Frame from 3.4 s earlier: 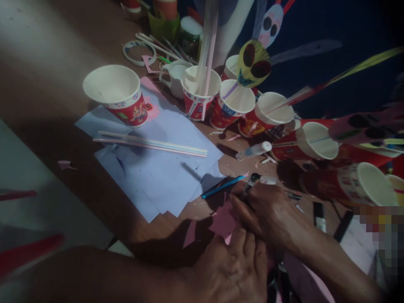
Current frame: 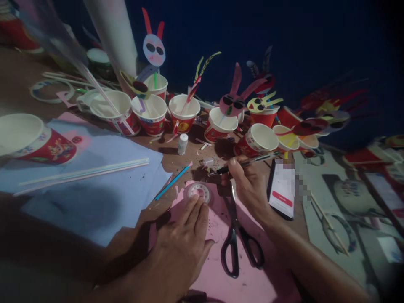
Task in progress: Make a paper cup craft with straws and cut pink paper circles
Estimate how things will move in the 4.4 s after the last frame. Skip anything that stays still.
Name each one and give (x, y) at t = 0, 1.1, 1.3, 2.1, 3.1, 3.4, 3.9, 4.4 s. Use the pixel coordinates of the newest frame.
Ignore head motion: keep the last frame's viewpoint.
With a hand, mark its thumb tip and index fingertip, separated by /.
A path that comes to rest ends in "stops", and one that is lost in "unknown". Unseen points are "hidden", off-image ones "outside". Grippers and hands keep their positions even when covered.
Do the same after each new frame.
black ballpoint pen: (243, 163) (252, 185) (248, 184) (253, 188) (270, 196) (257, 194) (247, 210) (242, 210)
small clear tape roll: (198, 194) (167, 177) (166, 173) (164, 170) stops
left hand: (211, 234)/(208, 206) (167, 189)/(168, 162) (167, 184)/(168, 158) (193, 188)/(194, 184) (193, 188)/(196, 186) (194, 186)/(195, 186) (196, 188)/(194, 188) (196, 189)/(195, 187)
right hand: (230, 161)/(227, 170) (239, 182)/(235, 178) (235, 181)/(232, 177) (237, 184)/(233, 178) (248, 186)/(250, 187) (235, 188)/(238, 192) (223, 203)/(226, 206) (221, 204)/(223, 205)

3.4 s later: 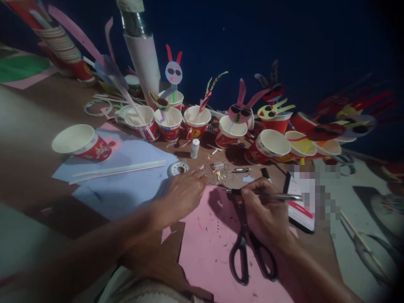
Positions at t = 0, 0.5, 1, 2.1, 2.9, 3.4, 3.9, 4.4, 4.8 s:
black ballpoint pen: (265, 195) (255, 211) (250, 211) (265, 204) (233, 186) (226, 185) (225, 180) (224, 178) (228, 177)
small clear tape roll: (178, 170) (178, 170) (178, 170) (178, 170) (178, 170) (178, 170) (178, 170) (178, 170) (197, 183)
left hand: (205, 185)/(206, 186) (206, 188)/(204, 188) (206, 188)/(205, 188) (205, 189)/(206, 186) (202, 188)/(201, 192) (201, 188)/(201, 192) (203, 189)/(203, 194) (181, 178)/(187, 162) (196, 193)/(208, 170)
right hand: (243, 188)/(246, 193) (232, 203)/(234, 206) (230, 204)/(232, 206) (238, 195)/(240, 197) (244, 194)/(229, 174) (232, 193)/(227, 185) (233, 188)/(230, 187) (225, 192)/(227, 183) (232, 187)/(229, 182)

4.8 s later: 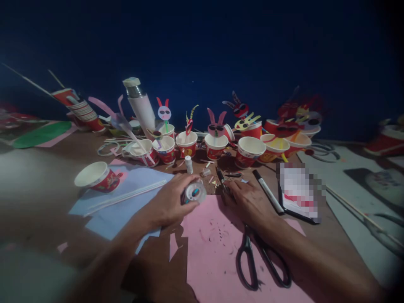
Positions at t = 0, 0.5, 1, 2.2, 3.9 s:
black ballpoint pen: (223, 183) (225, 183) (224, 184) (230, 176) (312, 192)
small clear tape roll: (195, 193) (204, 205) stops
left hand: (194, 200)/(201, 178) (206, 211)/(215, 196) (208, 212)/(216, 196) (210, 215)/(217, 197) (214, 215)/(218, 198)
right hand: (227, 191)/(225, 188) (228, 192)/(226, 188) (228, 191)/(227, 188) (234, 187)/(223, 178) (372, 181)/(309, 181)

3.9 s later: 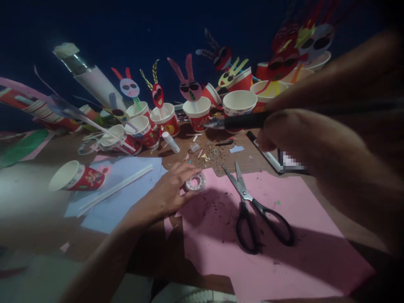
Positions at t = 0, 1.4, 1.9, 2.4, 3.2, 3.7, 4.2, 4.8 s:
black ballpoint pen: hidden hidden (303, 124) (285, 149) (232, 174) (233, 188) (240, 177) (232, 178)

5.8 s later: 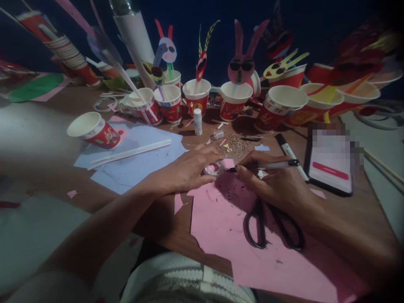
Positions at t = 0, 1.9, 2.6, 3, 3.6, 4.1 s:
black ballpoint pen: (264, 166) hidden (284, 154) (261, 144) (241, 159) (236, 148)
small clear tape roll: (214, 167) (175, 131) (181, 137) stops
blue pencil: hidden (160, 112) (160, 125) (160, 132) stops
large pink paper sheet: (244, 219) (244, 219) (244, 219) (244, 219) (237, 212) (237, 211)
left hand: (218, 178)/(233, 163) (174, 138)/(180, 111) (177, 137)/(187, 129) (208, 160)/(206, 158) (204, 161)/(208, 163) (211, 163)/(214, 163)
right hand: (240, 169)/(240, 174) (284, 186)/(253, 173) (264, 160)/(240, 150) (254, 156)/(234, 140) (252, 157)/(234, 143) (243, 164)/(244, 164)

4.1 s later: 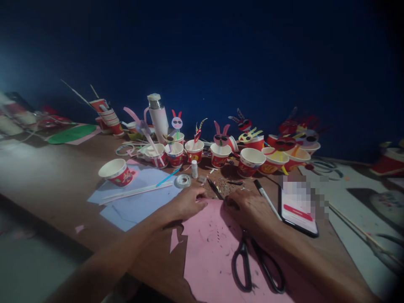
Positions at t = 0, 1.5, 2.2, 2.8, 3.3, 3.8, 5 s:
black-handled scissors: (246, 240) (217, 219) (227, 200) (220, 198) (242, 187) (241, 193) (272, 186)
large pink paper sheet: (225, 248) (203, 246) (161, 238) (136, 187) (141, 183) hidden (144, 183)
left hand: (205, 203)/(207, 203) (187, 185)/(188, 191) (147, 178)/(146, 180) (62, 154)/(57, 145) (68, 179)/(58, 171) unknown
right hand: (229, 204)/(231, 204) (228, 227)/(231, 229) (228, 206)/(225, 203) (231, 208)/(219, 189) (249, 207)/(231, 184) (224, 201)/(230, 188) (259, 201)/(250, 181)

